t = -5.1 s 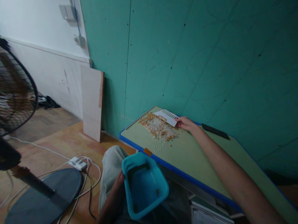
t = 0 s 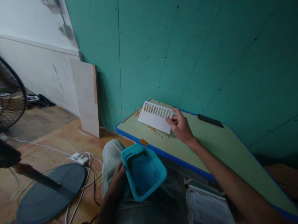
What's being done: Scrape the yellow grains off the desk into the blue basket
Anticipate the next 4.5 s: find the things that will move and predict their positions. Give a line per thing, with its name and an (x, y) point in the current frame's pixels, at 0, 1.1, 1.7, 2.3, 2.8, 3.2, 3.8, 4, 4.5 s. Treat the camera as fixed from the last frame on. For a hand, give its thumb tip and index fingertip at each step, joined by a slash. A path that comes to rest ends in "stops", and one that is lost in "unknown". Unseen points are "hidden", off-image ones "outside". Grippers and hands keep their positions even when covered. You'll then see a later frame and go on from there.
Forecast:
white slotted plastic scraper: (156, 117) (155, 119) (158, 116) (157, 116) (154, 117) (153, 118) (152, 119) (152, 119) (150, 121)
pile of yellow grains: (155, 129) (149, 112) (154, 128) (153, 127) (149, 110) (149, 111) (149, 112) (149, 112) (147, 114)
right hand: (166, 119)/(167, 111) (163, 122)/(168, 114) (167, 119)/(170, 111) (165, 118)/(169, 111) (164, 120)/(167, 111) (162, 121)/(166, 112) (162, 122)/(165, 113) (162, 121)/(165, 113) (160, 124)/(163, 114)

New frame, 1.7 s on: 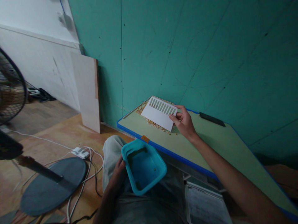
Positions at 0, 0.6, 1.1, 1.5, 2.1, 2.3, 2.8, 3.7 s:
white slotted plastic scraper: (160, 113) (159, 113) (156, 114) (155, 115) (154, 116) (154, 116) (152, 118) (145, 124)
pile of yellow grains: (155, 125) (155, 124) (151, 106) (151, 107) (151, 109) (151, 108) (149, 110) (149, 109)
right hand: (169, 116)/(172, 108) (167, 115)/(172, 108) (166, 117)/(170, 108) (165, 117)/(168, 109) (164, 119)/(168, 110) (164, 118)/(168, 110) (162, 121)/(166, 111) (155, 127)/(159, 117)

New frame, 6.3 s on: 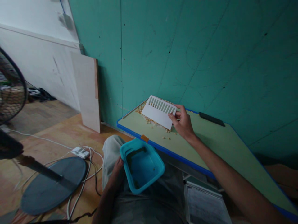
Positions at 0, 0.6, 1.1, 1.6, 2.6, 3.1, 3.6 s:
white slotted plastic scraper: (159, 112) (157, 113) (154, 115) (154, 116) (151, 117) (149, 118) (144, 123)
pile of yellow grains: (150, 121) (150, 121) (149, 124) (148, 125) (147, 126) (146, 129) (146, 115)
right hand: (168, 115)/(172, 108) (166, 116)/(169, 109) (165, 117)/(167, 109) (164, 118)/(166, 110) (161, 120)/(164, 111) (159, 121)/(163, 112) (155, 124)/(160, 115)

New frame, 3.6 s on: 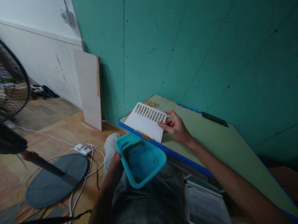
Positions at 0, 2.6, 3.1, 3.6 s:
white slotted plastic scraper: (146, 121) (160, 113) (159, 113) (157, 114)
pile of yellow grains: (148, 114) (153, 123) (153, 124) (150, 123)
right hand: (157, 124)/(162, 114) (170, 114)/(174, 108) (169, 115)/(173, 108) (167, 116)/(171, 108)

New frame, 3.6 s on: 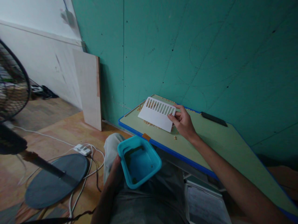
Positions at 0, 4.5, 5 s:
white slotted plastic scraper: (157, 114) (149, 119) (148, 122)
pile of yellow grains: (150, 123) (148, 110) (148, 109)
right hand: (167, 115)/(171, 108) (160, 123)/(163, 111) (159, 122)/(162, 113)

